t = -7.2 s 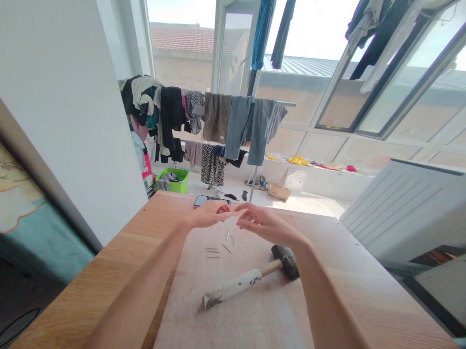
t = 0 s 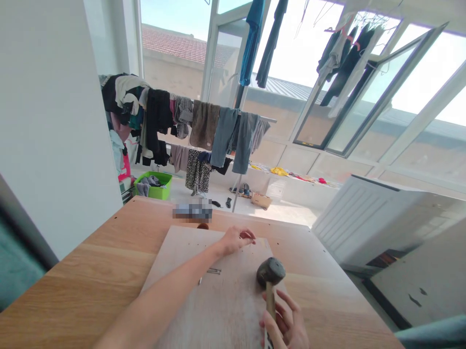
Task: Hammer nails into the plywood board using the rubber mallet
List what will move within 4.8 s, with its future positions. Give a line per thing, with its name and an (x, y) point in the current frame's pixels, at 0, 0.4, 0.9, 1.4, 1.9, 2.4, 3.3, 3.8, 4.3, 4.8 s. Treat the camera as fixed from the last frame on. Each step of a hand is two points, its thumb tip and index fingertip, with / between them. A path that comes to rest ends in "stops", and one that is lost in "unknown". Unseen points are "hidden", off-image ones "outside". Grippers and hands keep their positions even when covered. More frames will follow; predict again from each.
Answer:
rubber mallet with white handle: hidden (283, 298) (275, 295) (274, 295) (273, 295) (273, 294) (273, 293) (282, 281) (275, 287) (272, 290)
small metal nail: (253, 241) (253, 248) stops
small metal nail: hidden hidden hidden hidden hidden (214, 270) (246, 238) (244, 246) stops
left hand: (253, 242)/(255, 241) (254, 250)/(258, 250) (253, 253)/(258, 247) (252, 254)/(259, 247) (252, 254)/(259, 246) (254, 253)/(251, 244) (246, 243)/(250, 239) (245, 249)/(247, 246) stops

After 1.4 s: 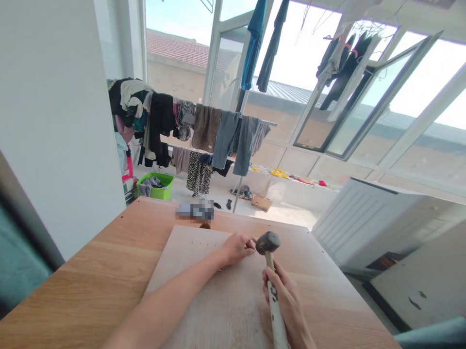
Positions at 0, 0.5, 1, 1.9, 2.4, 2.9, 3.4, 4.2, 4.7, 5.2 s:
rubber mallet with white handle: (273, 291) (273, 292) (272, 291) (273, 290) (281, 277) (275, 283) (271, 286) (263, 286) (266, 284) (262, 285)
small metal nail: hidden hidden (216, 268) (247, 238) (245, 245) (244, 248) stops
small metal nail: hidden hidden (220, 270) (220, 270) (220, 270) (220, 270) (220, 270) (220, 270) (227, 256) (234, 244)
left hand: (252, 253)/(259, 247) (252, 253)/(259, 246) (254, 252)/(252, 243) (247, 242)/(251, 239) (245, 248)/(248, 246) (243, 248)/(246, 246) (243, 250)/(247, 245) (241, 251)/(249, 244) (222, 279)/(221, 271) (235, 242)/(240, 239)
right hand: (266, 267)/(262, 264) (266, 267)/(262, 264) (267, 269)/(265, 265) (267, 269)/(269, 261) (270, 249)/(266, 245) (269, 255)/(265, 251) (263, 259)/(259, 256) (256, 261)/(252, 251) stops

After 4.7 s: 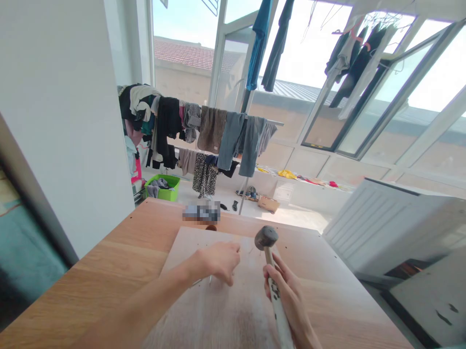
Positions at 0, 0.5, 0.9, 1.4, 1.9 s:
rubber mallet with white handle: (275, 289) (270, 290) (269, 289) (263, 290) (260, 291)
small metal nail: (234, 258) (240, 246) (240, 248) stops
left hand: (229, 281)/(227, 273) (242, 244)/(246, 241) (239, 248)/(245, 246) (239, 250)/(245, 244) (235, 255)/(238, 244)
right hand: (267, 263)/(263, 252) (264, 264)/(261, 252) (263, 265)/(259, 252) (256, 265)/(253, 251) (253, 268)/(250, 255)

